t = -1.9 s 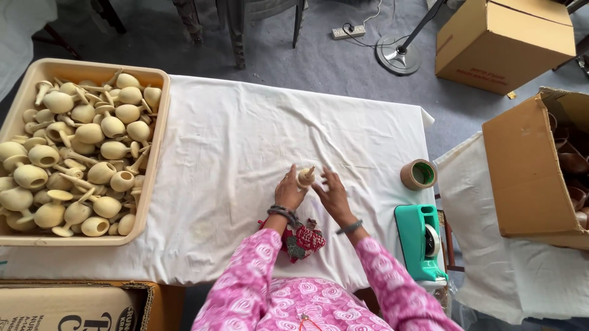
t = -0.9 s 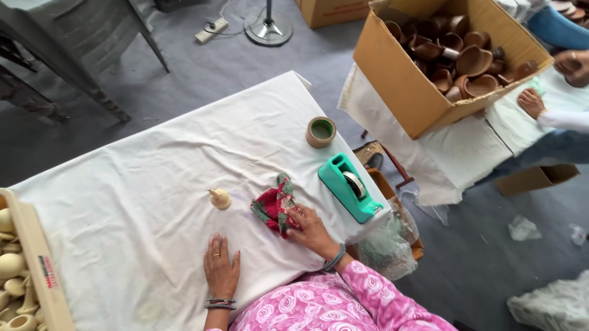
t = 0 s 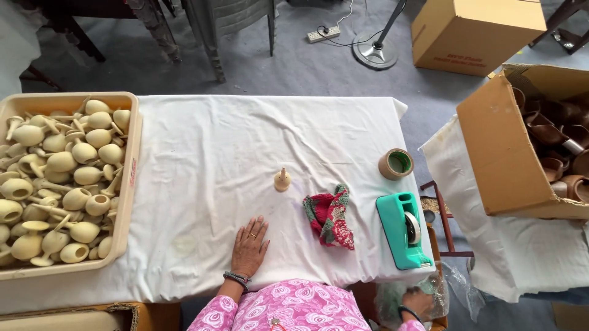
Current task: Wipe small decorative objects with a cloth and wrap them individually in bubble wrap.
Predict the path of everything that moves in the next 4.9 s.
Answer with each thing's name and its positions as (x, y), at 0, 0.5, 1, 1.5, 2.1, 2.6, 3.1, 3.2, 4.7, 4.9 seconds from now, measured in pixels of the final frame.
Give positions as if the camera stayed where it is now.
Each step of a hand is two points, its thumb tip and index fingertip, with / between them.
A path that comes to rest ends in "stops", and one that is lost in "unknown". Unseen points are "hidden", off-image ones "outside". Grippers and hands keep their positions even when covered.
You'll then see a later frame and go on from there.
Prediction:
clear bubble wrap sheet: (405, 296) (469, 292) (317, 224) (286, 231) (277, 238) (275, 239) (266, 236) (266, 232) (262, 240) (269, 240)
left hand: (269, 241)/(266, 221) (269, 238)/(267, 221) (297, 227)/(301, 207) (258, 225)/(267, 211) (239, 218)/(233, 202) (254, 229)/(272, 201) (243, 232)/(253, 201) (247, 234)/(251, 198) (249, 232)/(259, 206) (246, 230)/(256, 206)
right hand: (409, 288)/(413, 290) (507, 300)/(496, 302) (306, 240)/(310, 207) (311, 230)/(310, 218) (328, 231)/(325, 220) (298, 216)/(286, 208) (291, 224)/(290, 222) (300, 215)/(302, 215) (295, 248)/(294, 218) (304, 236)/(302, 217)

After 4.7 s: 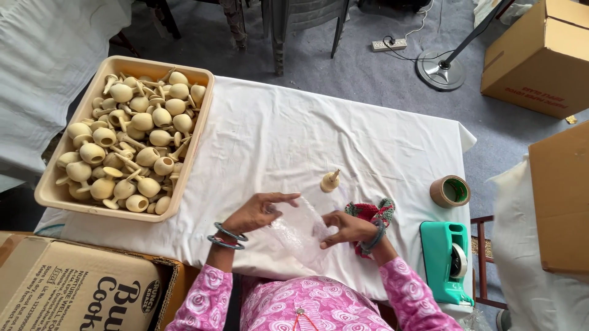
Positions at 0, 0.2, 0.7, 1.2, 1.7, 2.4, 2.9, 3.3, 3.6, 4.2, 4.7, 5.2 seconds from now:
small wooden ornament with pointed top: (329, 181) (329, 181) (329, 181) (329, 181) (329, 181) (329, 181) (329, 181) (329, 181) (329, 181) (329, 181) (329, 181) (348, 163)
clear bubble wrap sheet: (299, 230) (307, 231) (316, 218) (302, 225) (303, 221) (301, 202) (297, 208) (295, 205) (286, 210) (301, 206) (298, 219) (299, 216)
left hand: (285, 220)/(300, 197) (284, 217)/(296, 196) (288, 223)/(291, 213) (258, 198)/(262, 201) (264, 202)/(267, 199) (237, 201)/(239, 199) (260, 209)/(258, 207) (272, 215)/(269, 213) (255, 270)/(252, 267) (296, 201)/(286, 178) (307, 221)/(291, 187) (312, 219)/(290, 180)
right hand: (324, 246)/(327, 216) (335, 236)/(336, 217) (354, 194)/(352, 187) (352, 205)/(351, 195) (348, 212)/(347, 206) (369, 220)/(367, 213) (355, 247)/(342, 231) (299, 215)/(296, 200) (298, 219)/(305, 194) (309, 201)/(319, 184) (335, 199)/(338, 192) (350, 164)/(354, 161)

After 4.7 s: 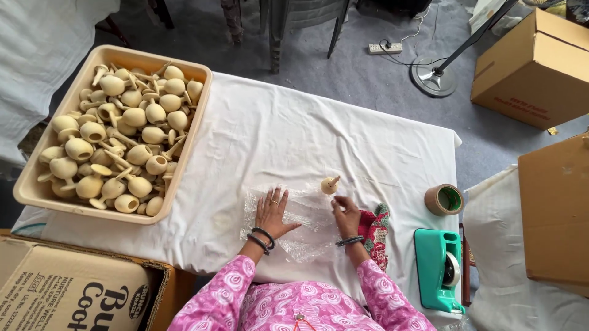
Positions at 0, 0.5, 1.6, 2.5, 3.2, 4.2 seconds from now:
small wooden ornament with pointed top: (329, 185) (350, 171) (324, 208) (336, 183) (322, 187) (332, 194)
clear bubble wrap sheet: (293, 222) (294, 218) (294, 214) (304, 197) (305, 202) (299, 203)
left hand: (301, 224)/(286, 189) (306, 222)/(286, 182) (309, 220)/(286, 180) (312, 193)/(302, 159) (287, 184)/(283, 161) (320, 216)/(326, 194)
right hand: (331, 202)/(333, 196) (347, 168)/(351, 165) (314, 216)/(318, 199) (327, 189)/(328, 190) (317, 201)/(321, 198) (336, 190)/(335, 173)

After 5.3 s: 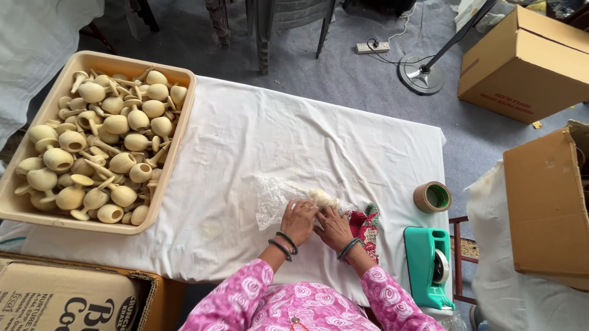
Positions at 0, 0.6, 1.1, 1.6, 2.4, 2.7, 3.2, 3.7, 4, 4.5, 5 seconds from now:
clear bubble wrap sheet: (293, 203) (302, 196) (303, 197) (300, 197) (299, 196) (299, 197) (294, 196) (294, 199) (293, 204) (286, 199) (284, 200)
left hand: (314, 217)/(318, 208) (320, 212)/(311, 203) (313, 227)/(309, 207) (313, 226)/(311, 209) (313, 229)/(311, 210) (315, 229)/(310, 210) (290, 239)/(288, 231) (272, 175)/(254, 162) (281, 179)/(268, 166) (316, 223)/(307, 205) (295, 236)/(290, 228)
right hand: (314, 228)/(317, 213) (329, 242)/(328, 221) (355, 214)/(355, 211) (335, 234)/(334, 226) (338, 210)/(341, 196) (337, 211)/(342, 201) (321, 200)/(328, 184) (319, 205)/(324, 184) (320, 208)/(323, 186) (325, 192)/(321, 189) (304, 212)/(302, 208)

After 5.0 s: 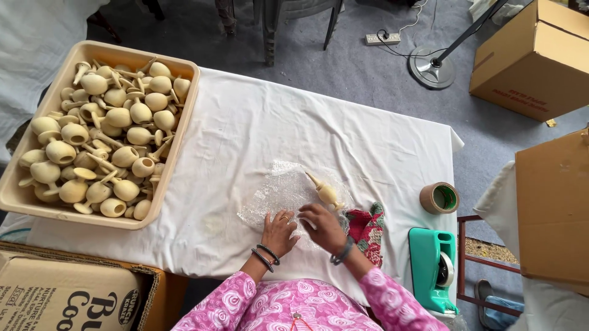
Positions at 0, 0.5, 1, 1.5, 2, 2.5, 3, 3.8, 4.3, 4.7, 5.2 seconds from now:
small wooden ornament with pointed top: (326, 192) (343, 188) (328, 197) (315, 230) (314, 229) (322, 216) (328, 198) (311, 204) (311, 204) (306, 204) (306, 205)
clear bubble wrap sheet: (287, 200) (292, 210) (298, 204) (292, 216) (295, 220) (295, 207) (297, 211) (291, 211) (297, 213) (294, 207) (288, 211)
left hand: (298, 237)/(293, 229) (294, 239)/(293, 227) (304, 231)/(297, 222) (306, 187)/(308, 158) (330, 212)/(329, 211) (271, 161)/(270, 166) (276, 171)/(271, 173) (277, 156)/(274, 162) (323, 226)/(323, 213) (315, 214)/(318, 205) (313, 214)/(319, 206)
right hand: (307, 214)/(305, 210) (339, 185)/(339, 181) (331, 192)/(326, 190) (313, 223)/(310, 219) (311, 236)/(309, 222) (318, 210)/(325, 217) (325, 196)/(327, 195) (301, 213)/(307, 211) (322, 194)/(318, 194) (346, 216)/(347, 213) (344, 219)/(343, 224)

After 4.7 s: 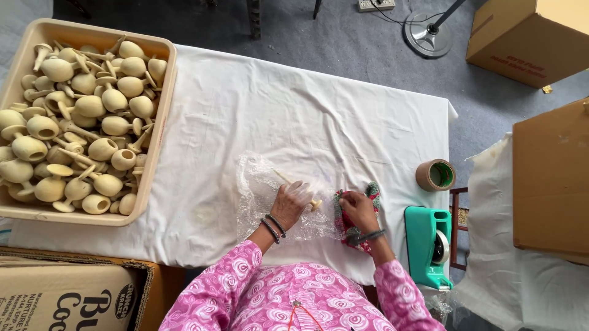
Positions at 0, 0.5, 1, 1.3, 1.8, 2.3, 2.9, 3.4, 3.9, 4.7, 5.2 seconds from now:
small wooden ornament with pointed top: (298, 193) (297, 195) (296, 193) (298, 195) (301, 191) (302, 194) (303, 190) (304, 188) (304, 186) stops
clear bubble wrap sheet: (285, 197) (280, 202) (275, 201) (271, 203) (276, 202) (273, 205) (272, 211) (272, 204) (273, 204) (273, 203) (280, 205)
left hand: (308, 202)/(310, 193) (306, 203)/(311, 194) (303, 203)/(310, 189) (312, 210)/(320, 192) (302, 205)/(317, 196) (307, 203)/(311, 197) (297, 211)/(291, 194) (308, 217)/(302, 203) (309, 218)/(304, 200) (290, 188)/(286, 179) (274, 175)/(261, 161)
right hand: (340, 203)/(341, 199) (337, 206)/(337, 211) (317, 206)/(313, 198) (315, 211)/(314, 206) (320, 193)/(326, 177) (315, 207)/(315, 197) (317, 201)/(317, 196) (317, 199)/(317, 195) (306, 197)/(318, 177) (302, 191)/(307, 171) (303, 194)/(306, 172)

